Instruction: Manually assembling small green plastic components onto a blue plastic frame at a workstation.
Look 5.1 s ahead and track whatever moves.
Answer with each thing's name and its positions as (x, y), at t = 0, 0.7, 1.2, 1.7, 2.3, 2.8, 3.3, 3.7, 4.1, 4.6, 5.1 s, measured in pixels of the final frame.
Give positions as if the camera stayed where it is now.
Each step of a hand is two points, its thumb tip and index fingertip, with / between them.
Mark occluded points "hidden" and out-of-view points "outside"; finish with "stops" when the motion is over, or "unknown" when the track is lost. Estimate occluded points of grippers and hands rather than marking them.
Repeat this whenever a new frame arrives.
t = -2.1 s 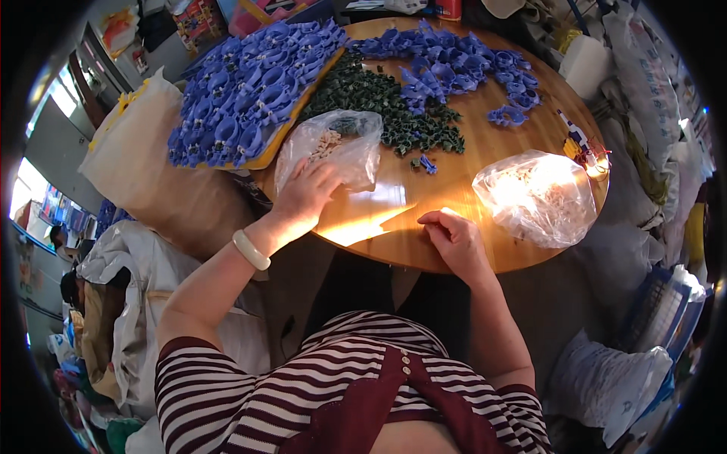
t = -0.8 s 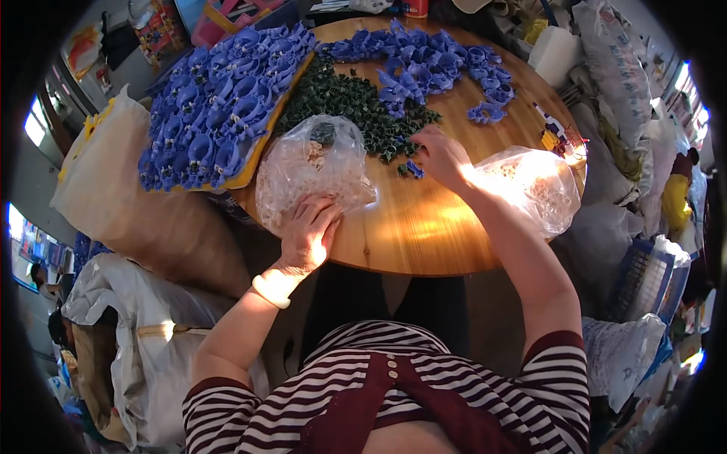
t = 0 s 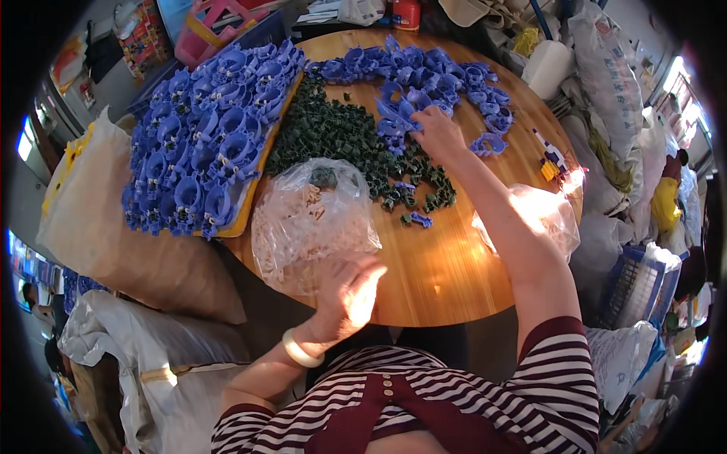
blue plastic ring frame with ears: (418, 113) (384, 187) (379, 238) (376, 244) (386, 246) (394, 252) (395, 252) (406, 264) (408, 268) (383, 274) (368, 275)
small dark green plastic component: (406, 219) (405, 219) (405, 219) (412, 248) (399, 271) (404, 274) (402, 276) (408, 284) (409, 289) (382, 294) (369, 297)
left hand: (370, 279)/(378, 269) (396, 204)/(391, 182) (381, 248)/(380, 229) (370, 253)/(382, 228) (386, 269)/(386, 224) (393, 278)/(393, 233) (393, 275)/(390, 232) (392, 276)/(405, 240) (393, 274)/(407, 242) (361, 278)/(378, 243) (346, 285)/(371, 249)
right hand: (417, 134)/(415, 123) (405, 224)/(408, 204) (416, 219)/(409, 208) (414, 251)/(423, 243) (408, 277)/(411, 266) (404, 286)/(409, 274) (404, 289)/(404, 275) (427, 249)/(430, 238) (418, 250)/(418, 246) (416, 210)/(411, 206) (326, 209)/(323, 206)

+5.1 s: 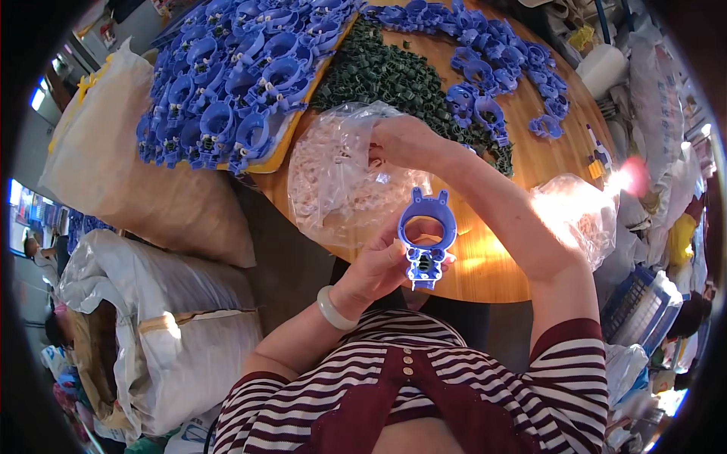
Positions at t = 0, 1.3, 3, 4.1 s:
small beige plastic part: hidden (434, 234) (426, 262) hidden
left hand: (403, 245)/(430, 208) (406, 238)/(428, 200) (428, 276)/(412, 199) (420, 258)/(414, 213)
right hand: (375, 155)/(372, 152) (449, 249)/(447, 242) (439, 265)/(435, 260) (466, 252)/(468, 242)

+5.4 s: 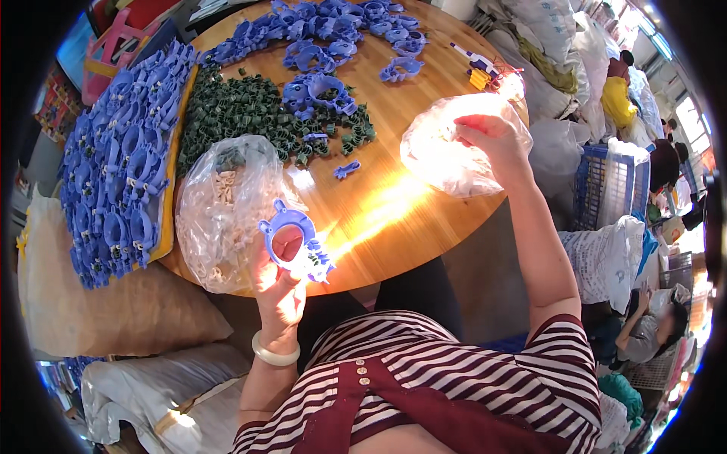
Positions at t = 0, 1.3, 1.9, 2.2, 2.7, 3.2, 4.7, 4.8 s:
blue plastic ring frame with ears: (294, 242) (299, 251) (307, 255) (304, 255) (294, 241) (304, 237) (347, 229) (346, 228)
small dark green plastic component: (315, 260) (317, 261) (321, 262) (317, 262) (311, 262) (312, 263) (332, 248) (331, 247)
small beige plastic part: hidden (317, 270) (321, 273) (317, 272) (300, 264) (300, 257) (347, 250) (344, 249)
left hand: (297, 268)/(284, 227) (323, 283)/(281, 223) (324, 285)/(286, 226) (323, 290)/(283, 226) (287, 267)/(289, 216) (284, 254)/(298, 212) (319, 244)/(323, 215) (317, 245)/(321, 216)
right hand: (459, 130)/(452, 123) (329, 254)/(325, 246) (333, 259)/(327, 256) (324, 257)/(319, 249) (334, 247)/(327, 236) (331, 237)/(325, 218) (353, 211)/(359, 202) (353, 209)/(358, 201)

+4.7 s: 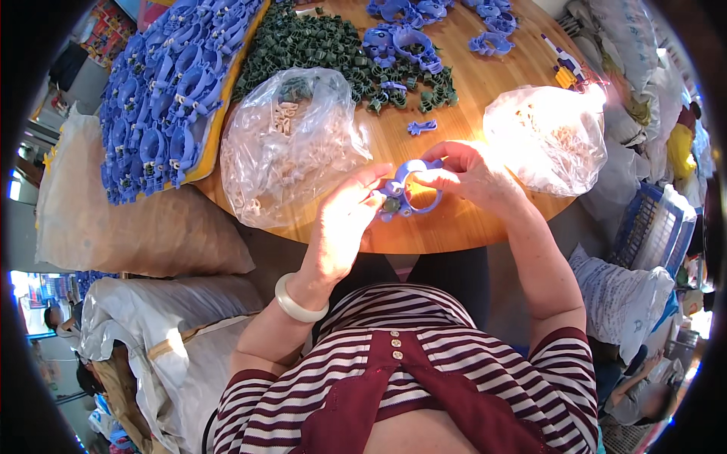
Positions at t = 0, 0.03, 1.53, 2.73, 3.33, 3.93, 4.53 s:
blue plastic ring frame with ears: (409, 190) (409, 188) (394, 181) (394, 187) (392, 179) (391, 178) (389, 172)
small dark green plastic component: (390, 205) (388, 204) (382, 203) (386, 204) (378, 198) (375, 197) (367, 190)
small beige plastic part: (404, 211) (402, 210) hidden (396, 207) (390, 200) (386, 198) (382, 195)
small blue plastic limb piece: (421, 127) (421, 127) (400, 197) hidden hidden hidden hidden
small blue plastic limb piece: (393, 86) (393, 86) (393, 86) (393, 86) (391, 96) (419, 115) (454, 179)
left hand: (376, 198)/(387, 169) (374, 198)/(385, 169) (376, 198)/(377, 166) (375, 199)/(379, 166) (368, 197)/(368, 161) (365, 194)/(366, 160) (353, 183)/(355, 153)
right hand: (420, 172)/(426, 165) (421, 171)/(426, 164) (418, 196)/(411, 184) (413, 184)/(405, 169) (399, 97)/(393, 89) (421, 105)/(422, 105) (463, 180)/(454, 173)

